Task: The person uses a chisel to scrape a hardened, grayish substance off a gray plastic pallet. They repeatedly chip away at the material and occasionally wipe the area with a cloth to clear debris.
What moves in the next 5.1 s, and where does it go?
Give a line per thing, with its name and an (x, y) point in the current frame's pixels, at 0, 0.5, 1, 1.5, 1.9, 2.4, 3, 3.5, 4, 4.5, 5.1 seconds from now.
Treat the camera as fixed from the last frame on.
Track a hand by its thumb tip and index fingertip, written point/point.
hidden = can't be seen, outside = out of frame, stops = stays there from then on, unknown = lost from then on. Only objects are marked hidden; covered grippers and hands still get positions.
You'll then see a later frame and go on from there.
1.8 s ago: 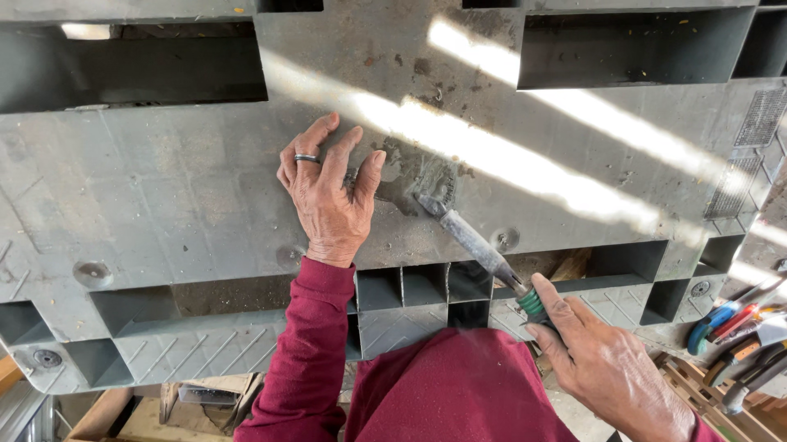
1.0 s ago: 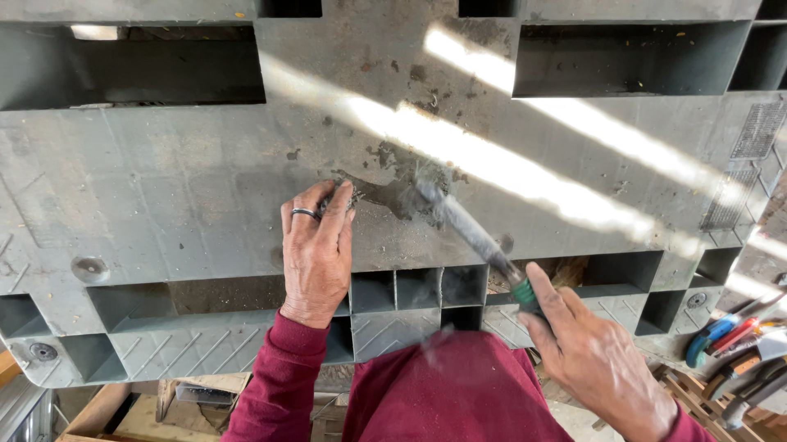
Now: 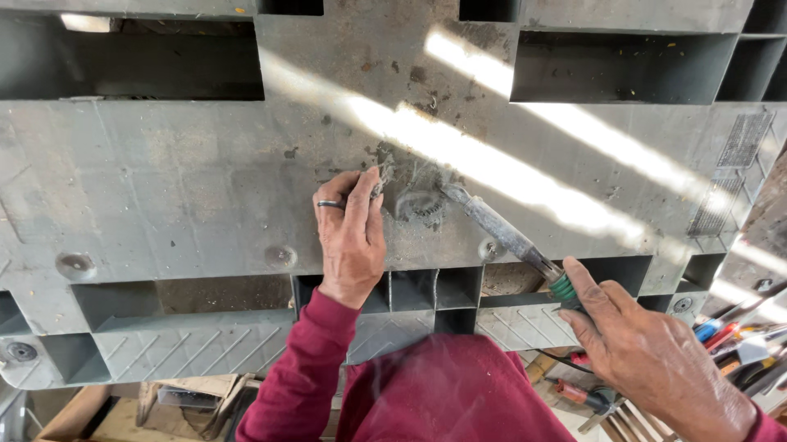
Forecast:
green-handled chisel-tip soldering iron: (529, 253) (545, 232) (547, 236) (544, 229) (533, 230) (539, 243) (543, 237) (535, 225) (512, 247) (521, 238) (508, 262)
right hand: (566, 330)/(571, 258) (610, 302)/(588, 231) (616, 312)/(598, 240) (603, 301)/(588, 227) (582, 298)/(574, 223) (589, 311)/(577, 240) (601, 302)/(585, 230) (583, 290)/(573, 220) (562, 311)/(551, 242) (560, 306)/(558, 234) (558, 323)/(542, 261)

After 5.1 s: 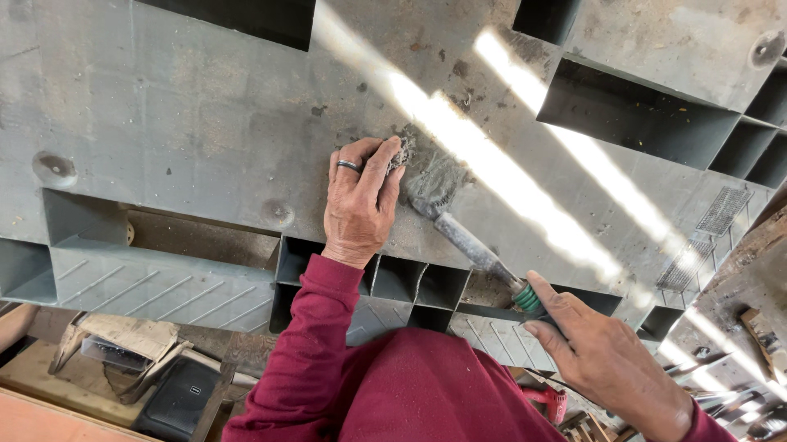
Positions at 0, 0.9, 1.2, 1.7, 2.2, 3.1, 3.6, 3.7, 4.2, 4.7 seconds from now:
green-handled chisel-tip soldering iron: (497, 266) (555, 240) (560, 244) (544, 251) (524, 259) (527, 234) (515, 246) (519, 243) (516, 245) (526, 246)
crumpled gray cloth: (397, 155) (467, 172) (450, 153) (378, 120) (386, 113) stops
left hand: (401, 169)/(396, 140) (457, 224)/(471, 193) (458, 177)/(465, 157) (383, 126)/(380, 107) (414, 119)/(384, 77) (414, 111)/(381, 76) stops
right hand: (533, 333)/(528, 272) (565, 305)/(571, 263) (570, 313)/(581, 270) (589, 324)/(586, 268) (565, 323)/(564, 269) (594, 292)/(581, 240) (556, 311)/(549, 237) (556, 310)/(552, 237) (553, 308)/(546, 239) (581, 308)/(575, 257)

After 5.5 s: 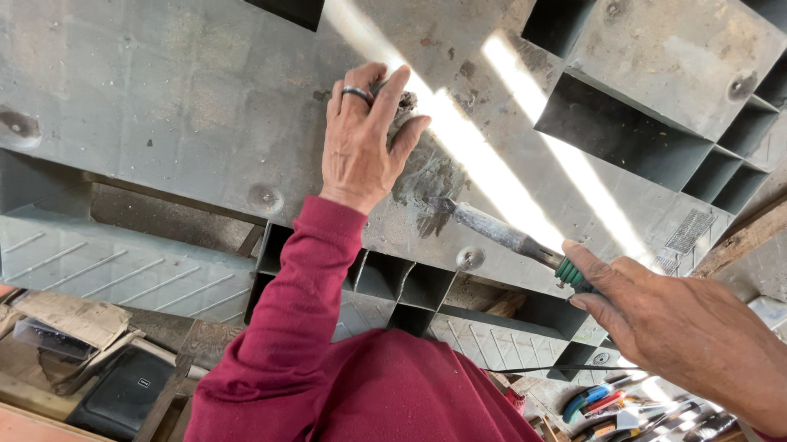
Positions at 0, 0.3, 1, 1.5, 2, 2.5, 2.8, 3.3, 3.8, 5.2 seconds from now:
green-handled chisel-tip soldering iron: (530, 248) (534, 254) (531, 257) (535, 251) (543, 247) (545, 237) (548, 227) (533, 254) (517, 257) (505, 269)
left hand: (425, 116)/(402, 69) (405, 170)/(377, 129) (394, 180)/(376, 147) (396, 181)/(375, 147) (400, 182)/(379, 149) (400, 181)/(379, 148) (400, 182)/(380, 148) (396, 183)/(379, 149) stops
right hand: (586, 313)/(579, 255) (589, 320)/(575, 260) (589, 326)/(576, 266) (592, 320)/(580, 254) (593, 317)/(584, 250) (599, 311)/(591, 241) (591, 302)/(588, 233) (585, 313)/(574, 260) (570, 324)/(557, 260) (539, 336)/(537, 270)

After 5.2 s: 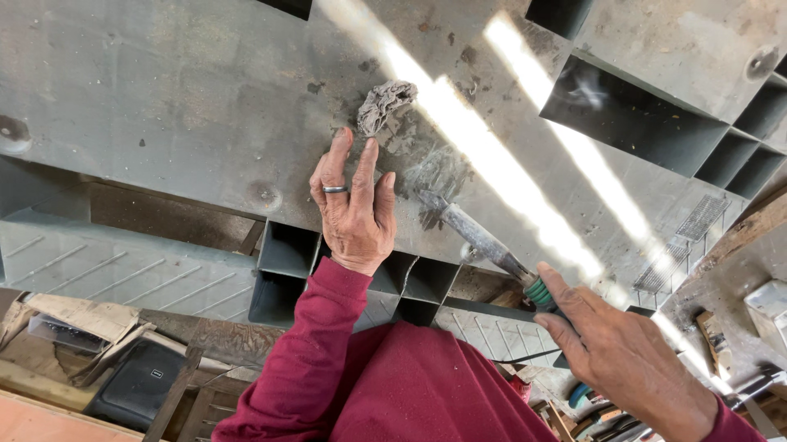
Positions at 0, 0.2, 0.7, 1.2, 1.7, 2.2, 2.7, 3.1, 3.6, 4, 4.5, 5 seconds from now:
green-handled chisel-tip soldering iron: (507, 260) (507, 260) (529, 249) (512, 262) (510, 255) (507, 249) (509, 244) (504, 254) (509, 255) (511, 254) (516, 282) (493, 271)
right hand: (541, 328)/(540, 261) (541, 329)/(539, 260) (579, 326)/(569, 258) (558, 330)/(551, 262) (544, 322)/(539, 252) (532, 314)/(538, 245) (532, 309)/(540, 241) (535, 322)/(535, 249) (547, 323)/(539, 259) (558, 322)/(550, 262) (558, 357)/(553, 289) (514, 337)/(523, 274)

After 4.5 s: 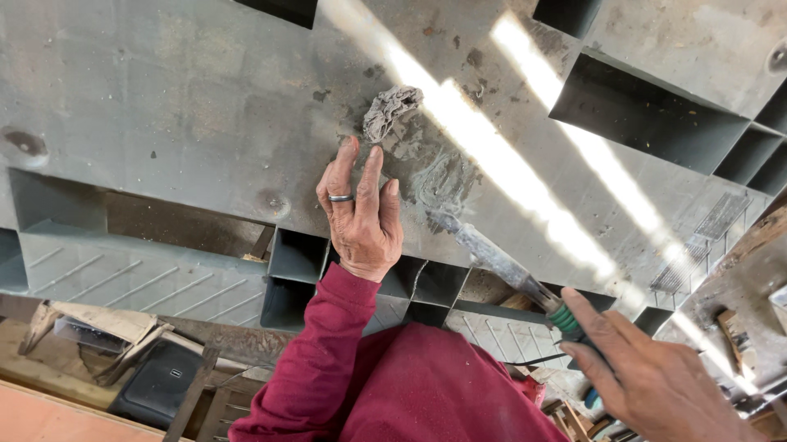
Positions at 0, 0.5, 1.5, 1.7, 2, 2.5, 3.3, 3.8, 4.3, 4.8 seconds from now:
green-handled chisel-tip soldering iron: (529, 285) (504, 275) (435, 224) (407, 218) (394, 232) (352, 259) (381, 255) (393, 266) stops
left hand: (391, 179)/(374, 147) (390, 180)/(373, 147) (457, 326)/(452, 295) (443, 309)/(433, 279) (374, 321)/(358, 298) (301, 336)/(279, 261) (333, 332)/(321, 268) (358, 343)/(331, 276) (362, 341)/(334, 281) (367, 345)/(338, 283)
right hand: (573, 362)/(567, 291) (527, 342)/(535, 278) (459, 304)/(452, 275) (427, 343)/(433, 292) (469, 267)/(472, 234) (505, 200)/(509, 179) (508, 198)/(509, 181) stops

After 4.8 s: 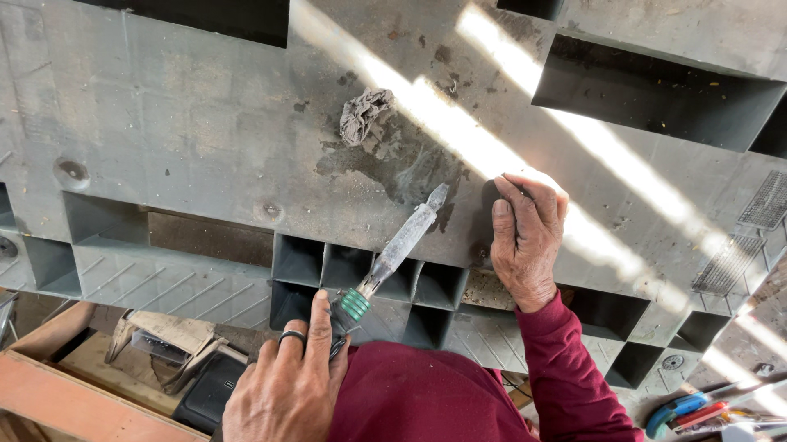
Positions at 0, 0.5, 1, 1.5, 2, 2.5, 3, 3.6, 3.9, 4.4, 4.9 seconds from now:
green-handled chisel-tip soldering iron: (376, 273) (379, 263) (367, 277) (375, 263) (356, 259) (357, 251) (351, 273) (372, 269) (374, 259) (367, 270) (363, 267)
left hand: (348, 346)/(320, 285) (347, 338)/(318, 278) (321, 358)/(306, 292) (342, 338)/(316, 279) (320, 338)/(295, 276) (319, 328)/(299, 267) (305, 354)/(284, 285) (335, 345)/(313, 281) (340, 335)/(317, 273) (334, 348)/(306, 287) (329, 345)/(302, 286)

